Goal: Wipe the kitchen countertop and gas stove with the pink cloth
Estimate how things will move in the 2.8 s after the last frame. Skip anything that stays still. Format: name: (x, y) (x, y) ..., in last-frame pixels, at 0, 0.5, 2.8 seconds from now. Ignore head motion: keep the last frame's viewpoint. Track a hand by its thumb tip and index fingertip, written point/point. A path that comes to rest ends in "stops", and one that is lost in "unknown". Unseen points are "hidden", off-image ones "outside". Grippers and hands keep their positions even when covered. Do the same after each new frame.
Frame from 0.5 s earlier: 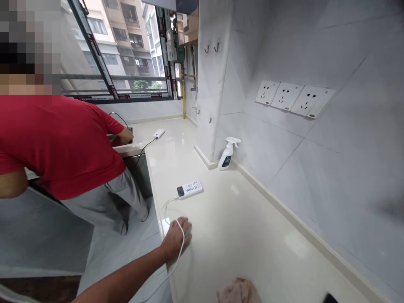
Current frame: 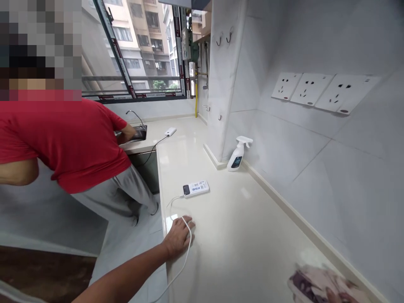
pink cloth: hidden (286, 235) (246, 217)

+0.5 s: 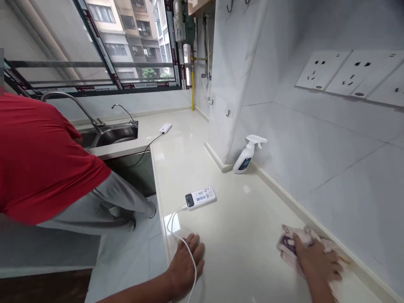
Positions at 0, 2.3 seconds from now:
pink cloth: (306, 247) (264, 234)
left hand: (198, 259)/(203, 246) (197, 251)/(202, 236)
right hand: (292, 226)/(309, 234) (250, 252)/(253, 243)

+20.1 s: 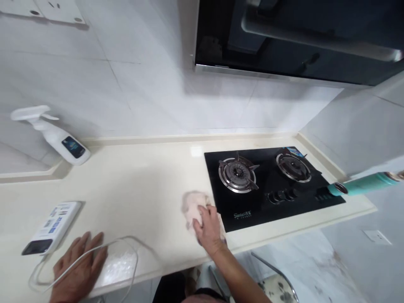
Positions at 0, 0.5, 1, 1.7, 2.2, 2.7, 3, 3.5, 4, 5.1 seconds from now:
pink cloth: (199, 212) (196, 190) (184, 158) (179, 188) (178, 204) (202, 230) (185, 247) (109, 258) (133, 189) (129, 167)
left hand: (100, 250)/(101, 232) (100, 252)/(100, 237) (103, 255)/(102, 240) (102, 254)/(101, 239) (103, 253)/(102, 239) (105, 251)/(103, 238) (107, 252)/(106, 239) (79, 258)/(86, 244) (52, 265)/(75, 255) (108, 244)/(111, 228)
right hand: (196, 220)/(197, 208) (194, 199)/(199, 185) (177, 163)/(182, 154) (180, 199)/(180, 187) (176, 217)/(176, 203) (207, 246)/(201, 233) (192, 269)/(177, 259) (93, 288)/(83, 272) (126, 201)/(128, 190) (128, 175)/(130, 165)

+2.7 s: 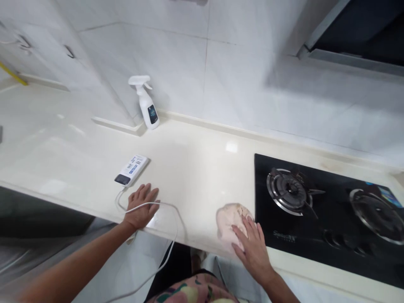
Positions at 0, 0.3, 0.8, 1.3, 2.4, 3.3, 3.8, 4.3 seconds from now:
pink cloth: (234, 224) (214, 231) (159, 207) (183, 162) (183, 141) (185, 162) (212, 177) (215, 168)
left hand: (157, 201)/(156, 190) (157, 202)/(157, 192) (143, 197)/(146, 189) (129, 195)/(140, 194) (159, 196)/(163, 185) (161, 194)/(158, 179) (160, 194)/(161, 184) (160, 193)/(161, 183)
right hand: (235, 241)/(232, 226) (217, 252)/(207, 237) (147, 224)/(142, 208) (176, 169)/(179, 160) (181, 148)/(184, 140) (180, 170)/(183, 159) (210, 188)/(213, 178) (209, 172)/(215, 164)

